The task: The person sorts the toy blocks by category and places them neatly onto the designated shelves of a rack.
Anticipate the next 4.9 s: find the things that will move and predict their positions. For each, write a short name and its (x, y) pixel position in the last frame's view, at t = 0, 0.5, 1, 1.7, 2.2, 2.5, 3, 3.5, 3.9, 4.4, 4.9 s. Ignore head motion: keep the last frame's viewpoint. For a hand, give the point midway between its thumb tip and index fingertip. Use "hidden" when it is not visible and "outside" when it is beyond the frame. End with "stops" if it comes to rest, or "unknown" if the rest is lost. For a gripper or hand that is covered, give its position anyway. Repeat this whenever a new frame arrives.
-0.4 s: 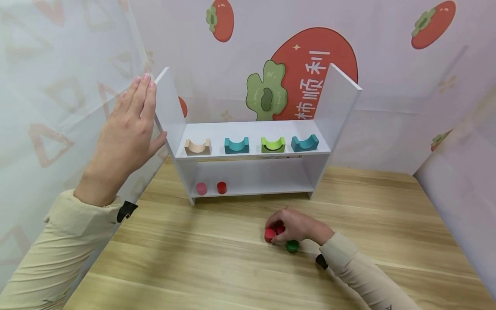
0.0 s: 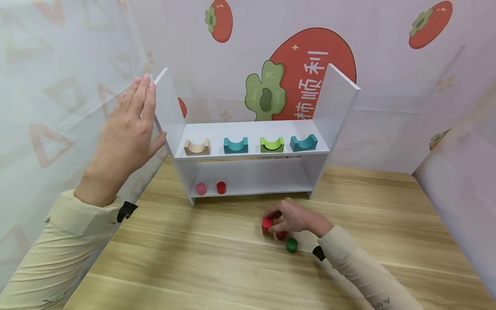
red cylinder block: (267, 226) (254, 204) (244, 193) (241, 186) stops
magenta cylinder block: (281, 233) (281, 233) (281, 233) (281, 233) (281, 233) (281, 233) (281, 233) (280, 231) (280, 225) (273, 200) (265, 187)
right hand: (266, 228) (254, 208) (243, 196) (240, 188) (249, 189) (267, 206) (285, 228) (280, 234) (280, 228) (274, 203) (265, 190)

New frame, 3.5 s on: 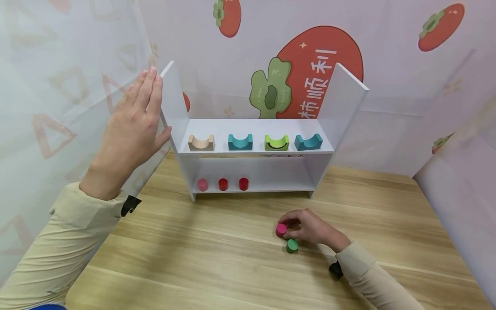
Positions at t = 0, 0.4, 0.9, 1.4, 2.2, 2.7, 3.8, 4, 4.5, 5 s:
magenta cylinder block: (281, 230) (282, 223) (276, 198) (268, 185) (265, 183) stops
green cylinder block: (292, 245) (292, 245) (292, 245) (292, 245) (292, 245) (292, 245) (292, 245) (292, 246) (291, 235) (291, 208)
right hand: (282, 232) (281, 226) (276, 202) (267, 189) (265, 185) (277, 197) (291, 248) (291, 248) (291, 238) (291, 211)

